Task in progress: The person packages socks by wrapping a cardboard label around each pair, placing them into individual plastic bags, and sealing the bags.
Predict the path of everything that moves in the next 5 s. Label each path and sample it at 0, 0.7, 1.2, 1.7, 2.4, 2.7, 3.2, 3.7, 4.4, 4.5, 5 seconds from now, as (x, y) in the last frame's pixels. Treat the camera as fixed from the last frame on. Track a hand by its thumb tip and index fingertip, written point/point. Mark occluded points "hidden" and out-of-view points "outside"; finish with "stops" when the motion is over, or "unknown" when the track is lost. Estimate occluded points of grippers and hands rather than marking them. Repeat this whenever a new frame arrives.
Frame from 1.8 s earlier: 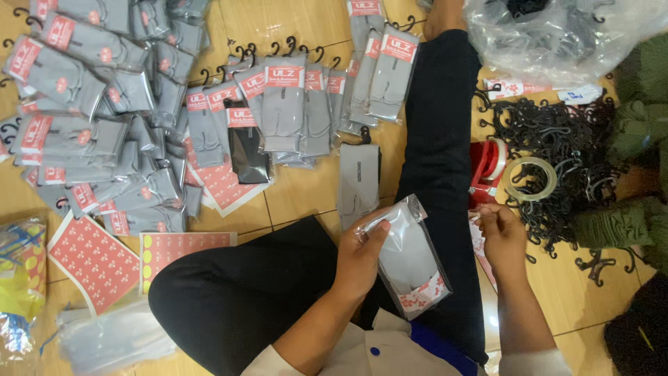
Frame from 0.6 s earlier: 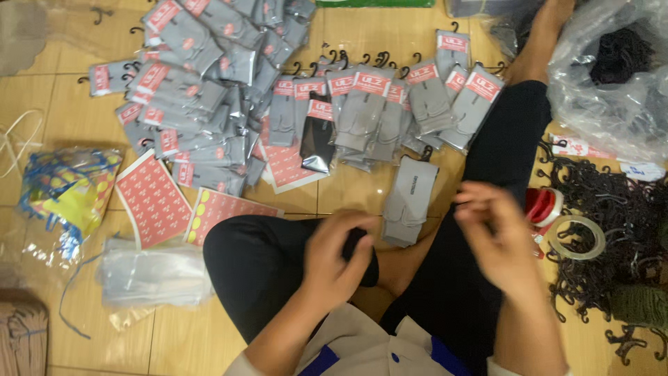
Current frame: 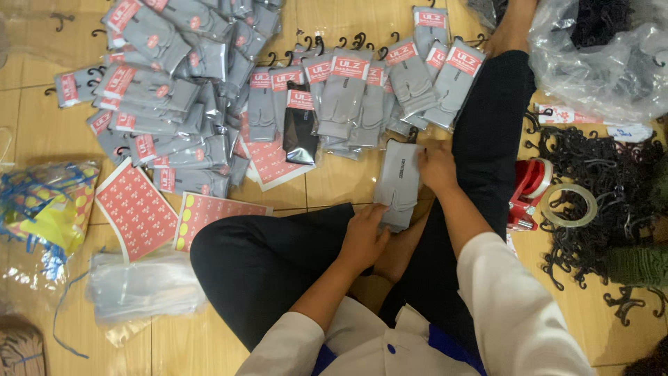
grey sock pair with black hook: (399, 186) (452, 268) (444, 273) (447, 275) (450, 273) (459, 267) (463, 265) (460, 264) (460, 252) (460, 254) (446, 249)
pink and white cardboard label: (519, 269) (519, 269) (510, 272) (591, 234) (455, 245) (463, 247) (464, 243) (465, 250) (468, 246) (467, 248) (449, 251)
left hand: (386, 226)/(389, 207) (467, 243)/(459, 198) (459, 244)/(442, 226) (457, 257)/(448, 239) (457, 248)/(450, 258) (464, 250)/(452, 264) (452, 223)/(445, 227) (452, 257)/(452, 241) (461, 265)/(458, 260) (461, 268)/(456, 262) (452, 268)/(453, 265)
right hand: (423, 150)/(428, 143) (452, 286)/(449, 274) (513, 297)/(533, 295) (571, 268)/(581, 267) (482, 255)/(501, 225) (470, 253)/(504, 235) (473, 255)/(511, 227) (465, 259)/(507, 231) (522, 232)/(519, 235) (517, 235)/(514, 235) (473, 257)/(467, 223)

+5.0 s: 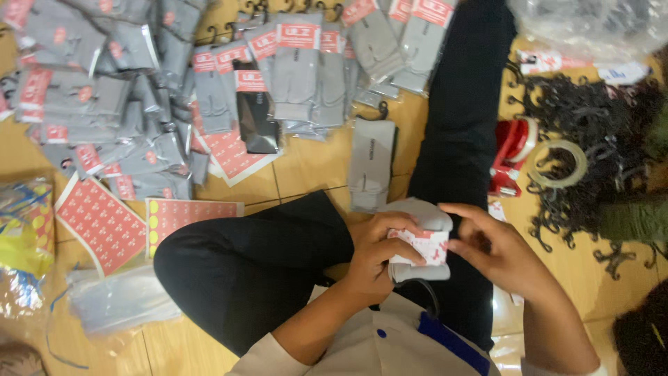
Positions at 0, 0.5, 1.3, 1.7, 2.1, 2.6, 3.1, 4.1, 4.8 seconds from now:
grey sock pair with black hook: (419, 242) (500, 236) (474, 233) (462, 226) (409, 276) (402, 256) (400, 258) (379, 219) (375, 227)
pink and white cardboard label: (420, 248) (499, 198) (472, 201) (458, 202) (398, 260) (399, 235) (397, 239) (368, 189) (366, 206)
clear plastic bag: hidden (105, 302) (125, 301) (101, 265) (327, 183) (352, 176) (363, 175) (372, 206) (372, 229)
left hand: (420, 272)/(423, 266) (167, 192)/(156, 183) (149, 329)/(151, 352) (115, 269)/(113, 269) (321, 182)/(309, 181) (369, 200)/(362, 182) (385, 219)/(376, 175) (384, 221)/(379, 201) (348, 201)/(364, 180)
right hand: (450, 244)/(442, 207) (512, 206)/(513, 197) (484, 204)/(487, 198) (475, 204)/(485, 173) (420, 258)/(411, 219) (416, 239)/(423, 203) (412, 236)/(436, 193) (398, 249)/(411, 207) (389, 261)/(404, 274)

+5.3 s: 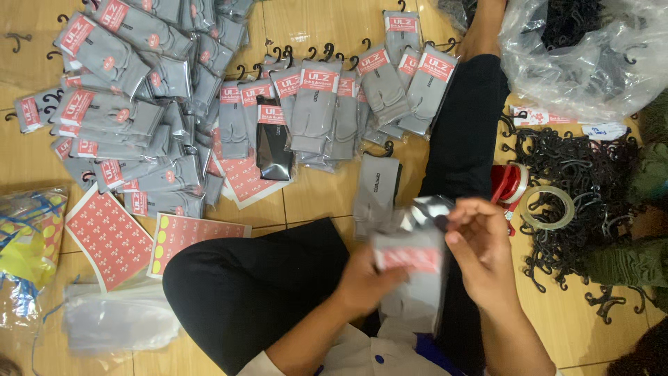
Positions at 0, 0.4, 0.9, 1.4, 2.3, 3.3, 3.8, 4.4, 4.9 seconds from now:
grey sock pair with black hook: (409, 280) (416, 295) (367, 241) (457, 282) (451, 283) (423, 265) (419, 157) (378, 82) (378, 82)
pink and white cardboard label: (408, 259) (417, 294) (346, 227) (382, 259) (450, 321) (434, 303) (412, 124) (379, 55) (379, 55)
clear plastic bag: (412, 266) (416, 284) (363, 238) (457, 282) (451, 283) (424, 263) (419, 157) (378, 82) (378, 82)
grey sock pair with black hook: (377, 191) (377, 191) (377, 191) (377, 191) (377, 191) (377, 191) (377, 191) (374, 195) (421, 258)
left hand: (409, 270)/(408, 252) (416, 267)/(412, 266) (303, 181)/(299, 177) (454, 336)/(464, 280) (433, 236)/(433, 216) (412, 229)/(414, 215) (368, 209)/(361, 177) (368, 220)/(371, 202) (429, 238)/(413, 193)
right hand: (451, 235)/(461, 206) (431, 264)/(430, 259) (430, 278)/(427, 293) (524, 338)/(503, 353) (482, 238)/(468, 252) (486, 232)/(479, 224) (445, 184)/(439, 148) (385, 169)/(392, 160) (422, 272)/(420, 257)

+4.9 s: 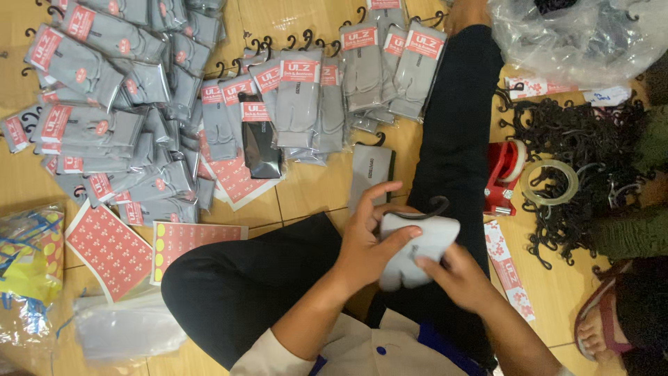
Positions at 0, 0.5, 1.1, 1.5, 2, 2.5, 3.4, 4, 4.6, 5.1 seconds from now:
grey sock pair with black hook: (415, 251) (429, 284) (430, 285) (432, 282) (433, 280) (444, 281) (439, 278) (448, 278) (432, 270) (463, 278)
pink and white cardboard label: (508, 270) (506, 262) (570, 245) (469, 256) (479, 250) (496, 262) (520, 249) (561, 249) (538, 265) (464, 265)
left hand: (419, 232)/(400, 186) (430, 241)/(417, 216) (434, 263)/(426, 239) (431, 268)/(426, 253) (431, 254)/(429, 260) (430, 257)/(432, 252) (432, 257)/(437, 247) (443, 288)/(446, 280) (437, 281)/(448, 286) (412, 289)/(425, 240)
right hand: (420, 262)/(417, 247) (500, 292)/(533, 277) (550, 266)/(560, 276) (466, 259)/(465, 229) (464, 262)/(492, 254) (462, 264)/(491, 234) (473, 265)/(482, 226) (512, 219)/(506, 219) (454, 270)/(445, 232) (486, 303)/(477, 272)

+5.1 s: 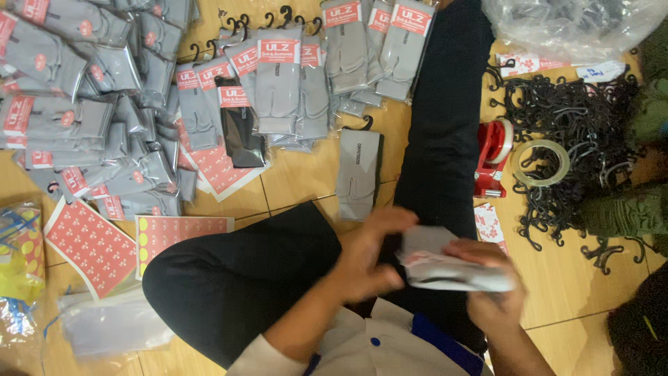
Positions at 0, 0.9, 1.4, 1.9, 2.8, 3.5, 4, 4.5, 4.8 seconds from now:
grey sock pair with black hook: (451, 263) (460, 250) (453, 247) (457, 242) (406, 258) (401, 255) (399, 263) (399, 246) (397, 242)
pink and white cardboard label: (436, 261) (460, 220) (453, 216) (457, 213) (405, 240) (401, 236) (399, 248) (398, 248) (395, 251)
clear plastic bag: hidden (107, 326) (107, 326) (68, 303) (360, 179) (373, 173) (374, 187) (375, 187) (371, 191)
left hand: (397, 278)/(411, 226) (138, 216)/(129, 206) (145, 357)/(153, 363) (61, 315)/(42, 320) (351, 197)/(340, 193) (362, 198)/(355, 193) (390, 225)/(384, 195) (396, 230)/(386, 187) (395, 234)/(388, 189)
right hand: (473, 288)/(464, 256) (471, 222)/(468, 215) (464, 217)/(460, 215) (470, 216)/(474, 195) (424, 245)/(434, 207) (420, 242)/(438, 207) (414, 239)/(403, 229) (425, 231)/(416, 219) (413, 240)/(424, 203)

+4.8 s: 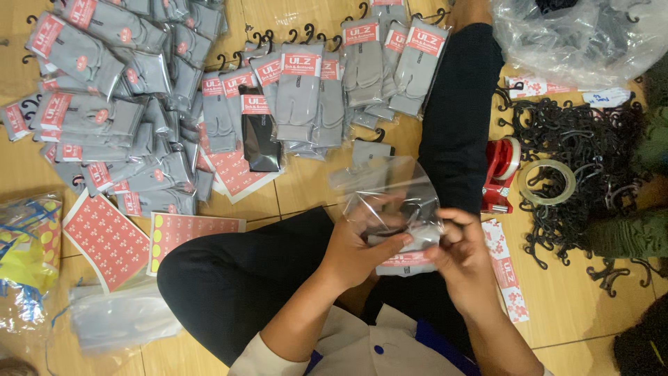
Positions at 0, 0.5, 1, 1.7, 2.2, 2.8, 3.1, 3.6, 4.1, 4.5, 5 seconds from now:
grey sock pair with black hook: (409, 251) (403, 256) (398, 242) (395, 243) (414, 272) (421, 276) (414, 270) (393, 253) (447, 266) (445, 261) (430, 264)
pink and white cardboard label: (407, 259) (407, 248) (395, 223) (372, 205) (413, 254) (420, 281) (414, 267) (354, 207) (442, 302) (441, 297) (435, 304)
clear plastic bag: (386, 201) (393, 194) (389, 203) (393, 240) (417, 259) (419, 265) (413, 259) (394, 256) (444, 258) (441, 263) (425, 266)
left hand: (410, 240)/(404, 198) (407, 224)/(390, 193) (396, 231)/(391, 220) (362, 212)/(388, 202) (415, 251)/(416, 236) (422, 251)/(422, 246) (403, 223)/(398, 221) (335, 179)/(327, 158) (450, 250)/(452, 227) (415, 213)/(425, 229) (423, 221)/(427, 210)
right hand: (425, 249)/(437, 215) (414, 253)/(434, 218) (409, 259)/(425, 220) (420, 288)/(422, 294) (468, 225)/(469, 217) (435, 247)/(435, 244) (452, 254)/(441, 237) (466, 312)/(466, 341) (482, 229)/(465, 230) (485, 217)/(470, 232) (503, 204)/(506, 199)

